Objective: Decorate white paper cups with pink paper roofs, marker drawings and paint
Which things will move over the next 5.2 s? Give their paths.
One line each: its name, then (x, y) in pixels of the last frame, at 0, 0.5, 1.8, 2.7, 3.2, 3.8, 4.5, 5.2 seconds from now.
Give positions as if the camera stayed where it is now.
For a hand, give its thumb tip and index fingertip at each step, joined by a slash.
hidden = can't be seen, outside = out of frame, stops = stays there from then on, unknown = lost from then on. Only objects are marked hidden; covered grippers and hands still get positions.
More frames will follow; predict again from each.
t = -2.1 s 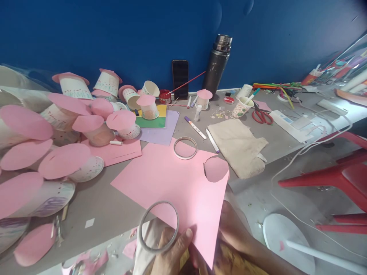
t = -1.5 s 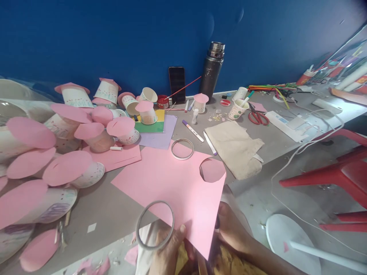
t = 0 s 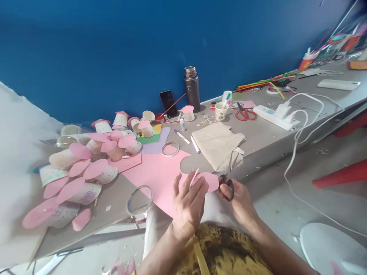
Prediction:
pink paper circle: (206, 182) (182, 159) (147, 142) stops
black-handled scissors: (228, 178) (201, 142) (159, 138) (159, 140) stops
left hand: (199, 189)/(209, 184) (169, 165)/(175, 154) (140, 136)/(144, 135) (142, 137)/(145, 135) stops
right hand: (217, 183)/(218, 186) (184, 157)/(191, 154) (155, 140)/(163, 150) (156, 142)/(168, 153) (156, 143)/(168, 153) (157, 141)/(168, 153) (158, 142)/(168, 154) (157, 144)/(169, 154)

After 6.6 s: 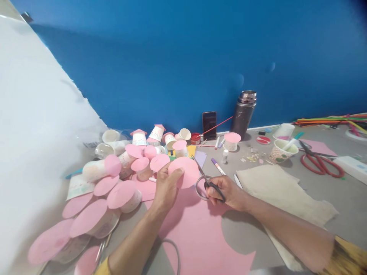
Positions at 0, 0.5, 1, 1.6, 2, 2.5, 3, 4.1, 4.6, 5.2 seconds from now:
pink paper circle: (183, 173) (184, 173) (191, 175) (204, 175) (198, 170) (199, 173) (198, 168) (198, 169) (200, 176) (198, 182)
black-handled scissors: (206, 180) (207, 180) (215, 169) (223, 164) (265, 167) (271, 189) (270, 193) (270, 193) (270, 188) (238, 174)
left hand: (184, 168)/(187, 164) (184, 170)/(186, 170) (191, 172)/(193, 170) (203, 179)/(201, 179) (196, 174)/(197, 170) (197, 177)/(195, 174) (197, 172)/(195, 169) (198, 175)/(197, 172) (195, 176)/(195, 172) (194, 180)/(192, 179)
right hand: (204, 191)/(214, 204) (206, 190)/(214, 203) (206, 183)/(209, 181) (210, 172)/(215, 171) (260, 177)/(275, 181) (274, 200)/(287, 199) (248, 184)/(252, 188) (201, 178)/(203, 176) (278, 197)/(286, 200) (238, 184)/(240, 182)

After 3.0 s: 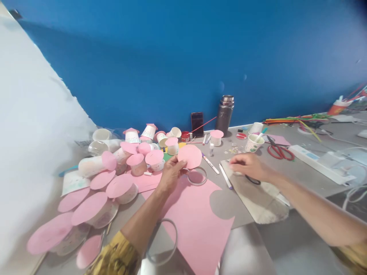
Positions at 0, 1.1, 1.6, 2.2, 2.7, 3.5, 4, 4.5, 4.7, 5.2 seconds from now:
pink paper circle: (190, 157) (190, 159) (191, 163) (190, 168) (188, 169) (188, 169) (188, 170) (192, 173) (197, 178) (191, 168)
black-handled scissors: (245, 175) (245, 175) (246, 171) (220, 159) (206, 167) (205, 168) (205, 169) (208, 159) (206, 158) (204, 164)
left hand: (189, 159)/(187, 159) (190, 163)/(189, 161) (187, 163)/(187, 161) (187, 166)/(185, 166) (184, 167)/(178, 168) (185, 167)/(177, 169) (185, 167)/(177, 169) (189, 171)/(182, 171) (194, 176)/(189, 176) (189, 165)/(183, 167)
right hand: (229, 167)/(232, 170) (192, 164)/(193, 165) (252, 178)/(257, 179) (221, 166)/(223, 166) (209, 173)/(210, 178) (209, 175)/(211, 180) (208, 177)/(212, 181) (207, 172)/(205, 170) (200, 172)/(204, 169) (198, 177)/(204, 176)

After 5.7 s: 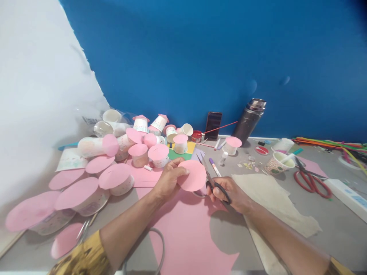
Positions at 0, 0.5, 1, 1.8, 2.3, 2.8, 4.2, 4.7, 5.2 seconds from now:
pink paper circle: (192, 176) (191, 176) (195, 180) (197, 185) (190, 183) (190, 183) (200, 180) (196, 185) (193, 188)
black-handled scissors: (210, 180) (210, 180) (216, 175) (211, 180) (211, 185) (210, 185) (217, 174) (215, 185) (215, 189)
left hand: (190, 171)/(180, 170) (189, 172)/(180, 171) (193, 176)/(185, 175) (199, 170)/(191, 172) (195, 169)/(189, 173) (196, 169)/(189, 172) (201, 177)/(200, 178) (199, 181)/(199, 177) (195, 187)/(201, 182)
right hand: (212, 190)/(211, 199) (209, 190)/(213, 199) (207, 188)/(210, 186) (207, 197)/(211, 199) (212, 196)/(213, 202) (209, 197)/(216, 204) (207, 185)/(214, 190) (218, 195)/(218, 202) (216, 202)/(223, 205)

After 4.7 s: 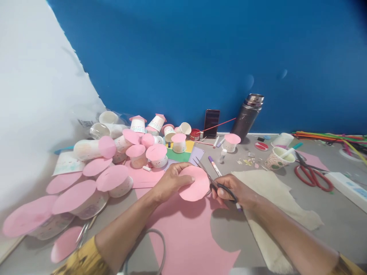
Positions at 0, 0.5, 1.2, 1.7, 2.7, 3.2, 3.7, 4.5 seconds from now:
pink paper circle: (194, 183) (192, 187) (192, 183) (195, 184) (192, 177) stops
left hand: (197, 180)/(198, 176) (194, 185)/(199, 180) (195, 180)/(199, 175) (197, 182)/(198, 177) (196, 171)/(197, 169) stops
right hand: (217, 193)/(217, 200) (215, 200)/(222, 202) (212, 194)/(221, 198) (214, 189)/(215, 190) (212, 187)/(213, 198) (211, 191)/(215, 200) stops

